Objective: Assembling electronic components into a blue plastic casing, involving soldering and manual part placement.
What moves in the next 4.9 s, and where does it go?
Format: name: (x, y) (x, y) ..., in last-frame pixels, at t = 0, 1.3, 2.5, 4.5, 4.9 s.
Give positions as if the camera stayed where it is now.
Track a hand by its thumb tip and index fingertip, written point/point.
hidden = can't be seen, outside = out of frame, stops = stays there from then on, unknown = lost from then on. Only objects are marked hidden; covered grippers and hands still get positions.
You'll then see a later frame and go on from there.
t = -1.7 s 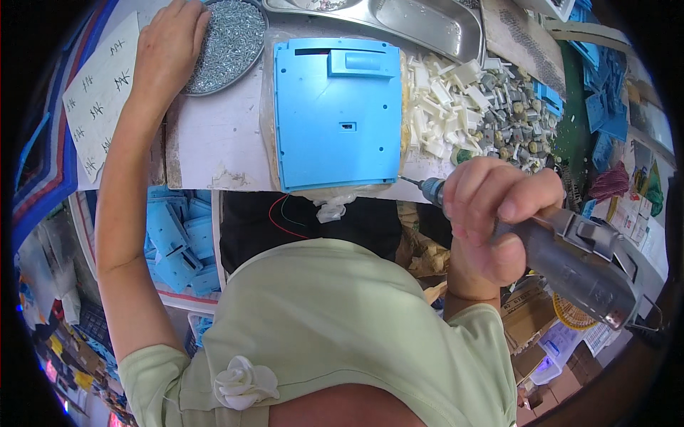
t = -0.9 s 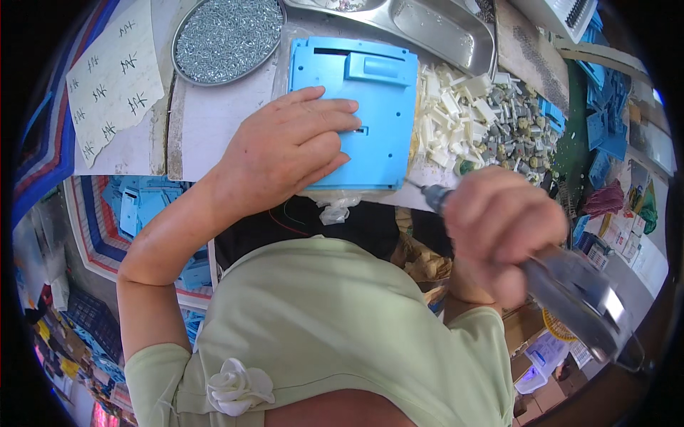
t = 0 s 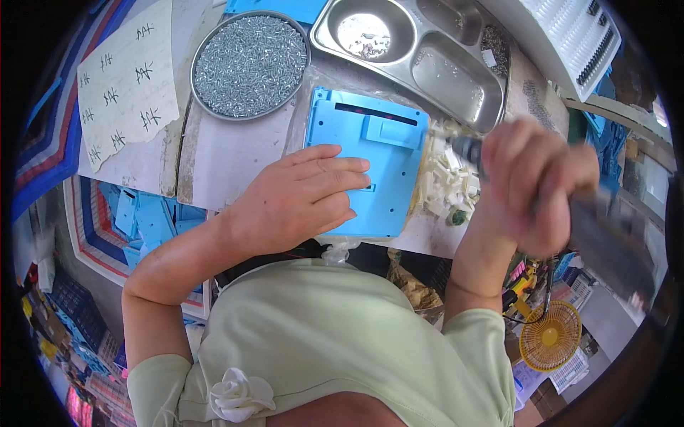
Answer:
grey electric screwdriver: (577, 222) (465, 271) (360, 91) outside (268, 423)
left hand: (341, 209)/(324, 205) (314, 156)/(312, 138) (295, 142)/(293, 134) (270, 191)/(288, 162) (276, 172)/(312, 148)
right hand: (532, 200)/(534, 183) (504, 311)/(515, 232) (324, 108)/(344, 83) (329, 372)/(353, 321) (287, 326)/(311, 311)

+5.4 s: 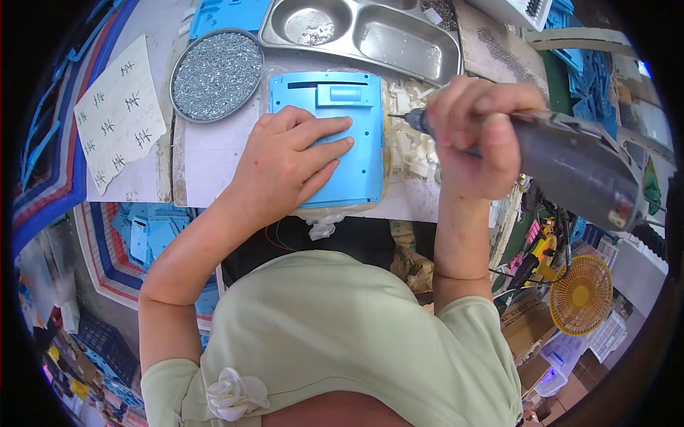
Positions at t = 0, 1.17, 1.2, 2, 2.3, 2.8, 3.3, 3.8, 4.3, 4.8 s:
grey electric screwdriver: (545, 155) (557, 113) (558, 113) (570, 157) outside stops
closed blue plastic casing: (326, 139) (152, 260) (147, 264) hidden hidden hidden hidden hidden hidden hidden
open blue casing with circuit board: hidden hidden hidden hidden hidden (342, 124) (328, 141) stops
left hand: (325, 163)/(346, 142) (155, 266)/(158, 267) (152, 260)/(149, 264) unknown
right hand: (462, 110)/(467, 92) (555, 98)/(540, 76) (555, 99)/(541, 77) (582, 118)/(588, 100) (417, 147)/(408, 86) (385, 114)/(373, 89) (371, 123)/(389, 88) (401, 136)/(410, 141) (385, 229)/(389, 223) (291, 235)/(294, 197)

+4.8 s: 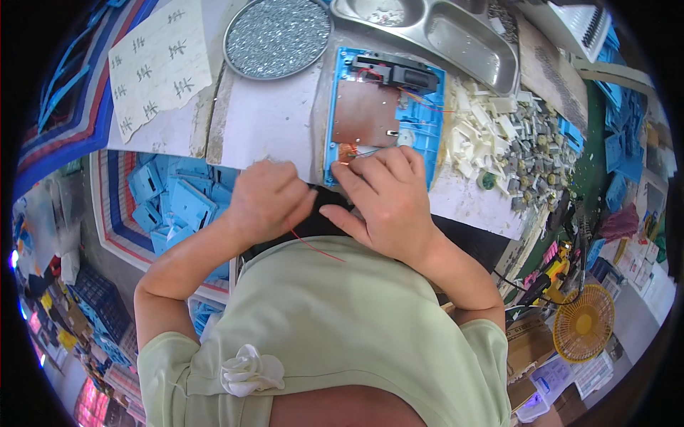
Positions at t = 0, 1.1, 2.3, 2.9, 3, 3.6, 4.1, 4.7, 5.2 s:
white plastic latch: hidden hidden hidden hidden hidden (523, 162) (432, 205) (467, 221) (466, 225)
small metal coil spring: hidden hidden hidden hidden hidden hidden (399, 200) (427, 226) (426, 225)
left hand: (311, 197)/(301, 197) (321, 197)/(327, 187) (317, 185)/(326, 173) (314, 189)/(325, 174) (314, 186)/(325, 170) (433, 26)/(425, 20) (388, 192)/(393, 193) (413, 153)/(420, 138) (406, 143)/(409, 132)

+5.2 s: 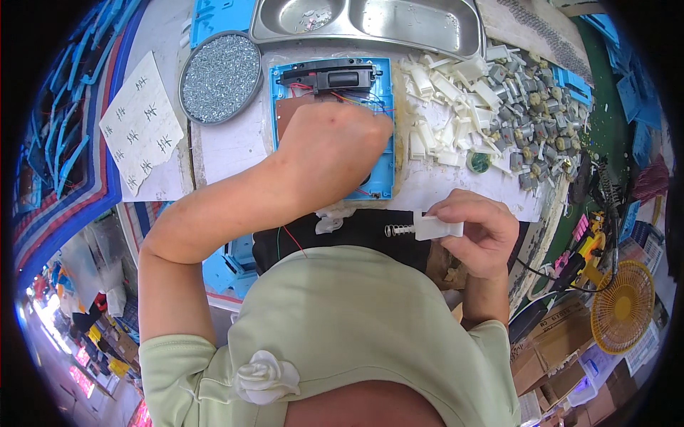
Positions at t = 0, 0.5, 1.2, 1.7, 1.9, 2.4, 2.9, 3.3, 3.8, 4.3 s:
white plastic latch: (437, 227) (389, 150) (359, 143) (372, 144) stops
small metal coil spring: (399, 231) (361, 144) hidden hidden hidden hidden hidden hidden hidden hidden
small grey motor: hidden hidden hidden hidden (501, 117) (488, 158) (541, 142) (541, 173) (490, 164) (455, 167)
left hand: (371, 144)/(371, 132) (335, 132)/(333, 122) (339, 133)/(333, 127) (335, 135)/(337, 119) (363, 137)/(367, 121) (466, 168)/(471, 144) (490, 4)/outside outside (529, 101)/(530, 87) (389, 195)/(397, 179)
right hand: (435, 241)/(436, 210) (411, 168)/(405, 144) (386, 161)/(378, 143) (508, 121)/(509, 108) (508, 121)/(508, 104) (503, 158)/(495, 141) (540, 163)/(543, 159) (530, 189)/(544, 149) (493, 178)/(491, 148) (449, 190)/(450, 142)

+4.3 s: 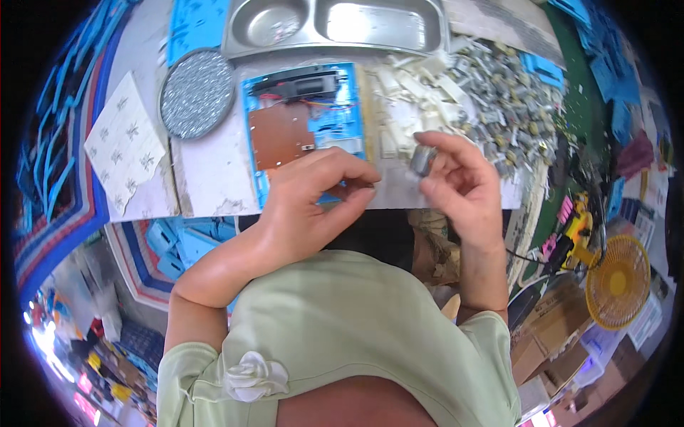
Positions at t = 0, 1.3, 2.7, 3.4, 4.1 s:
small grey motor: (423, 160) (356, 193) (344, 110) (343, 113) hidden
left hand: (361, 194)/(367, 178) (331, 196)/(329, 185) (285, 172)/(297, 152) (282, 160)/(291, 139) (277, 132)/(275, 120)
right hand: (420, 183)/(417, 136) (362, 205)/(359, 185) (355, 124)/(350, 101) (356, 121)/(353, 101) (303, 128)/(300, 114)

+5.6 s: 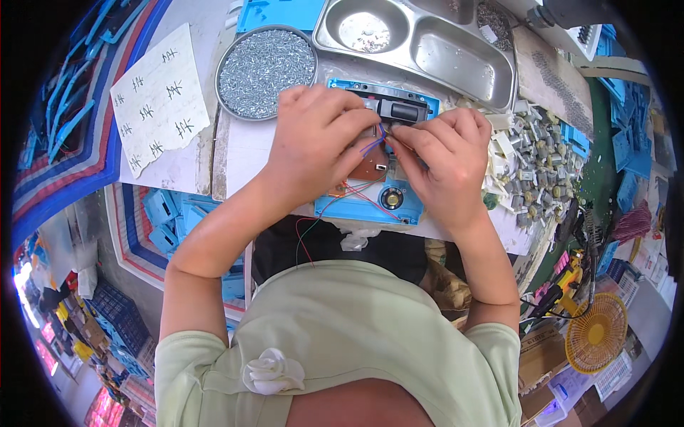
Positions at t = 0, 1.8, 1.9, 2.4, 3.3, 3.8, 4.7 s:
black soldering iron: hidden hidden hidden hidden (584, 295) (502, 221) (472, 208)
left hand: (366, 140)/(371, 123) (402, 138)/(417, 128) (402, 138)/(416, 128) (408, 138)/(416, 131) (394, 150)/(409, 144) (401, 141)/(412, 133) (401, 143)/(411, 133)
right hand: (393, 144)/(398, 134) (421, 145)/(431, 145) (421, 145)/(431, 145) (441, 153)/(452, 149) (588, 302)/(585, 296) (495, 232)/(512, 219) (456, 207)/(474, 192)

